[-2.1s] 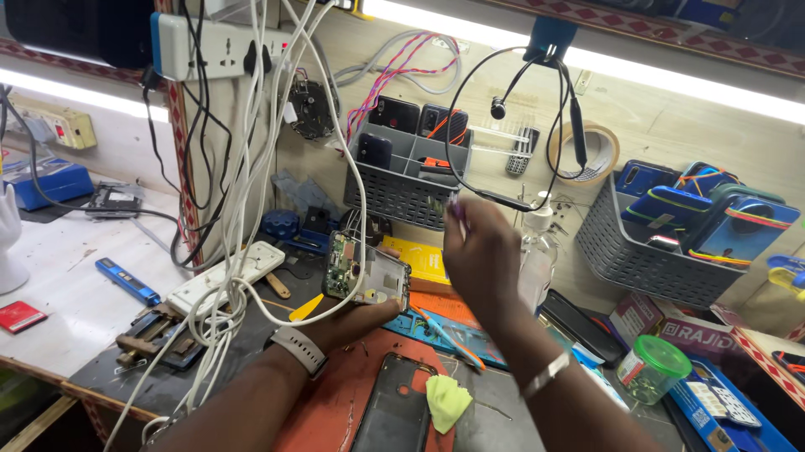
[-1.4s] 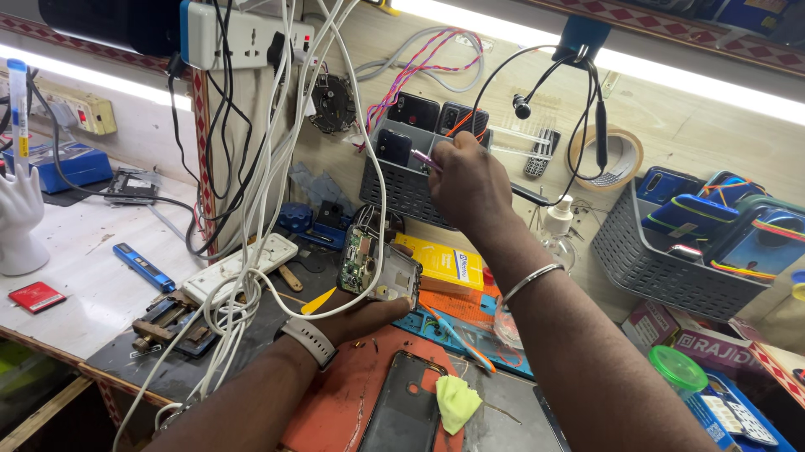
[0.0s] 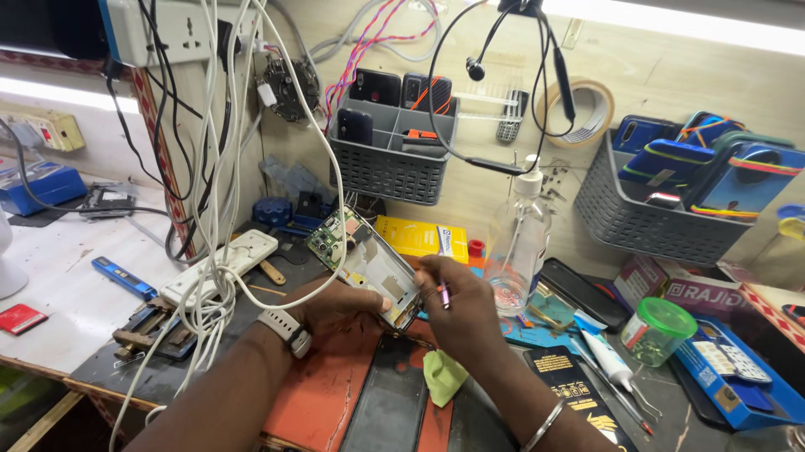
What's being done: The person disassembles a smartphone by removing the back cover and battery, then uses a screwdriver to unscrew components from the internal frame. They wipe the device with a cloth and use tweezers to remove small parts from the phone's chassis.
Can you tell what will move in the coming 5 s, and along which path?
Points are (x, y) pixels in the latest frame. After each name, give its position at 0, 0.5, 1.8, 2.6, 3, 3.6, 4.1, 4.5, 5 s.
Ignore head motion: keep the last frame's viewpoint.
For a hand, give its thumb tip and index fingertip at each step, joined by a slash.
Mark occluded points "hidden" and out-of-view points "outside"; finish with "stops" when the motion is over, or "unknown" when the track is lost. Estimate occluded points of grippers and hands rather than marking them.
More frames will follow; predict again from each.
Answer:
opened smartphone chassis: (365, 267) (374, 272) (360, 275) (361, 292) (358, 287) (373, 286) (381, 272) (367, 263) (365, 264)
purple-handled precision tool: (444, 295) (453, 298) (450, 283) (453, 275) (452, 277) (439, 290) (438, 280) (439, 273) (414, 320)
left hand: (384, 305)/(397, 295) (380, 295)/(395, 273) (333, 226)/(392, 246) (367, 249)/(402, 277) (358, 242)/(400, 281) (388, 262)/(397, 257) (377, 263)/(384, 237) (361, 243)/(369, 236) (357, 239)/(364, 238)
right hand: (419, 276)/(422, 265) (423, 281)/(410, 291) (427, 277)/(431, 279) (441, 267)/(449, 264) (438, 268)/(445, 266) (424, 285)/(424, 278) (426, 282)/(429, 282) (424, 278)/(438, 290) (418, 340)/(423, 328)

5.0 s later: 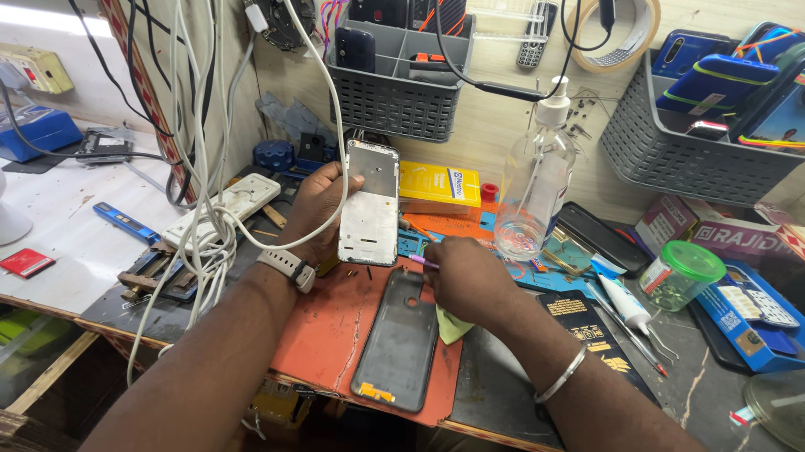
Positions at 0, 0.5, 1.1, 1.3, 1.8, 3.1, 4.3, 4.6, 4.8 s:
opened smartphone chassis: (370, 203) (389, 254) (388, 315) (390, 319) (368, 313) (349, 238) (348, 245) stops
purple-handled precision tool: (423, 261) (439, 253) (441, 263) (467, 288) stops
black phone back cover: (399, 339) (399, 339) (399, 339) (399, 339) (399, 339) (473, 5) outside outside outside
left hand: (360, 176)/(368, 175) (388, 235)/(409, 219) (403, 268)/(413, 251) (411, 273)/(412, 260) (398, 266)/(404, 253) (343, 196)/(357, 194) stops
right hand: (427, 280)/(432, 268) (449, 270)/(456, 263) (446, 274)/(457, 265) (482, 261)/(487, 256) (654, 327)/(677, 308) (505, 5)/outside outside outside outside

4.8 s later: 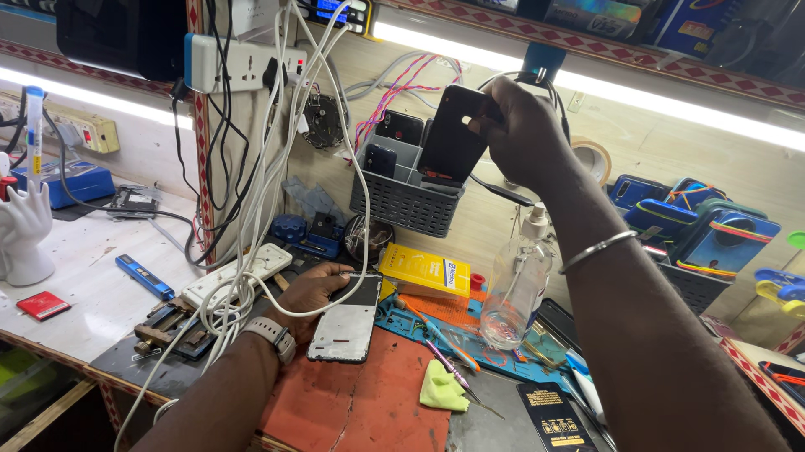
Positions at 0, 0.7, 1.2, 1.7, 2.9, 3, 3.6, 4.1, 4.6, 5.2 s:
opened smartphone chassis: (345, 319) (347, 318) (347, 319) (345, 318) (349, 323) (350, 323) (351, 320) (326, 321) (334, 332) (363, 361)
black phone back cover: (455, 134) (439, 142) (442, 142) (444, 143) (425, 166) stops
metal tweezers: (597, 420) (597, 420) (597, 420) (597, 420) (597, 420) (597, 420) (597, 420) (597, 420) (597, 420) (613, 442)
black and orange spring clamp: hidden hidden hidden hidden (420, 156) (414, 153) (389, 175) stops
left hand: (347, 277)/(357, 275) (349, 275)/(358, 273) (350, 276)/(359, 275) (349, 276)/(358, 274) (350, 278)/(359, 275) (350, 277)/(359, 276) (351, 273)/(360, 271) (331, 278)/(337, 278) (349, 288)/(357, 277) (369, 316)/(372, 301)
right hand: (472, 126)/(483, 109) (451, 135)/(461, 108) (457, 149)/(466, 99) (457, 173)/(469, 159) (440, 136)/(443, 143) (433, 128)/(437, 132) (406, 110)/(415, 94) (549, 339)/(568, 313) (608, 438)/(614, 432) (486, 391)/(490, 393)

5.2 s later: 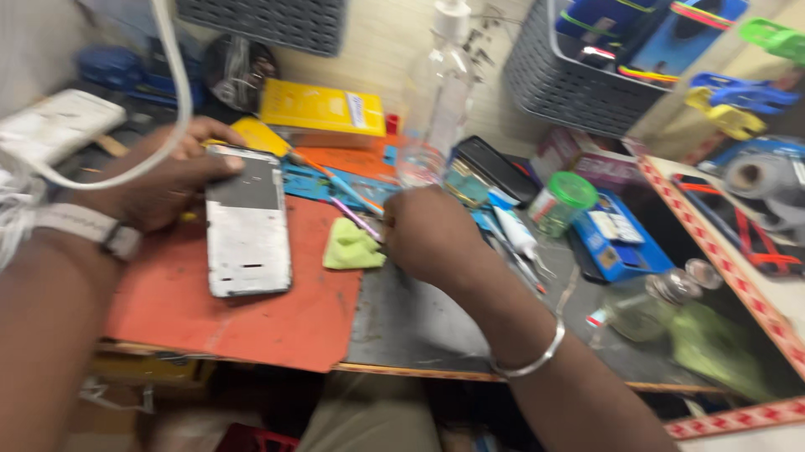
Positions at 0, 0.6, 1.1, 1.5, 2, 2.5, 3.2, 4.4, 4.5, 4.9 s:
opened smartphone chassis: (248, 222) (273, 261) (256, 241) (283, 237) (270, 249) (268, 262) stops
metal tweezers: (526, 255) (546, 270) (572, 235) (463, 169) (356, 179) (355, 195) (353, 197) stops
left hand: (239, 165)/(244, 147) (264, 203)/(250, 188) (243, 179)/(236, 166) (239, 183)/(234, 184) (224, 205)/(194, 199) (196, 224)/(200, 220) (193, 222)/(192, 218) (199, 220)/(196, 210) stops
right hand: (400, 231)/(406, 232) (546, 282)/(556, 266) (590, 265)/(592, 245) (409, 195)/(414, 189) (312, 202)/(309, 194) (317, 221)/(323, 216) (304, 222)/(311, 218) (292, 230)/(306, 226) stops

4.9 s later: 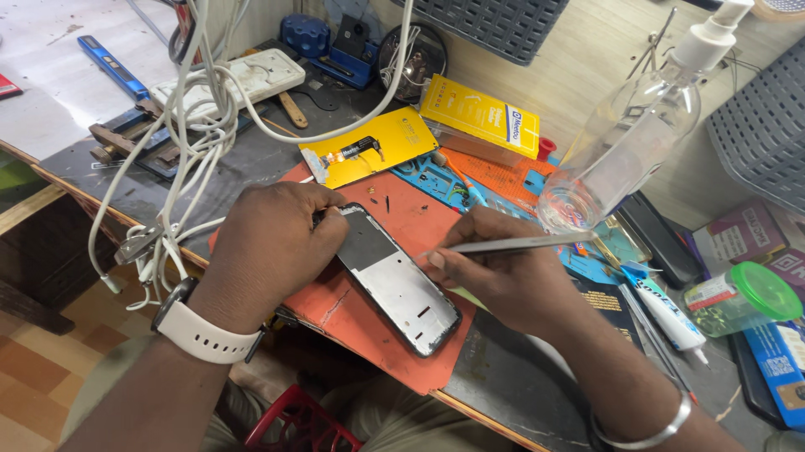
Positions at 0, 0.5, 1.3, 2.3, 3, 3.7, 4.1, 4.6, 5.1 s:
opened smartphone chassis: (392, 280) (393, 284) (396, 286) (400, 288) (404, 292) (392, 316) stops
left hand: (337, 214)/(336, 203) (339, 214)/(340, 206) (350, 215)/(337, 206) (344, 213)/(335, 207) (345, 219)/(335, 216) (347, 225)/(341, 222) (349, 219)/(342, 219) (349, 224)/(345, 223) (350, 225)/(344, 223)
right hand: (433, 263)/(448, 261) (427, 253)/(437, 253) (436, 261)/(449, 260) (429, 255)/(443, 253) (426, 244)/(429, 247) (418, 257)/(429, 259) (416, 253)/(432, 256) (425, 236)/(433, 242) (421, 254)/(428, 257)

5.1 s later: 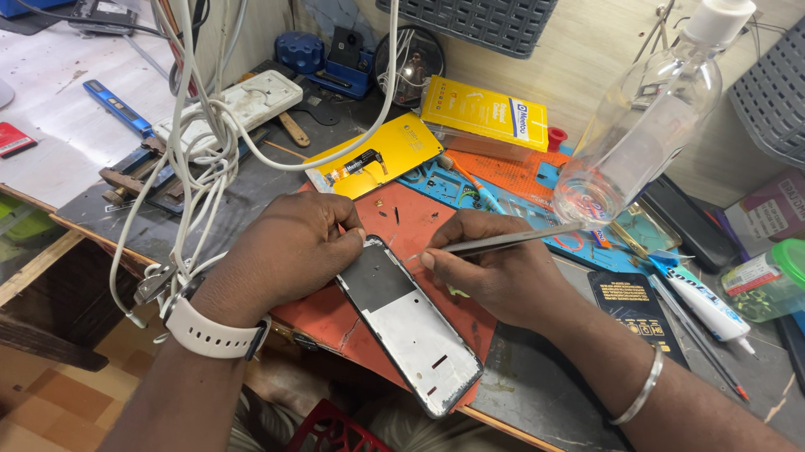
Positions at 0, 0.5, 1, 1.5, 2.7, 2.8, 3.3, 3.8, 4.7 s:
metal tweezers: (501, 240) (498, 252) (475, 250) (479, 243) (497, 242) (481, 240) (503, 243) (486, 253) (498, 264)
right hand: (426, 261)/(434, 264) (418, 266)/(432, 261) (398, 257)/(420, 251) (402, 255)/(416, 249) (414, 265)/(428, 269) (411, 259)/(421, 260) (424, 270)/(448, 276) (411, 268)/(422, 267) (419, 282)/(423, 277)

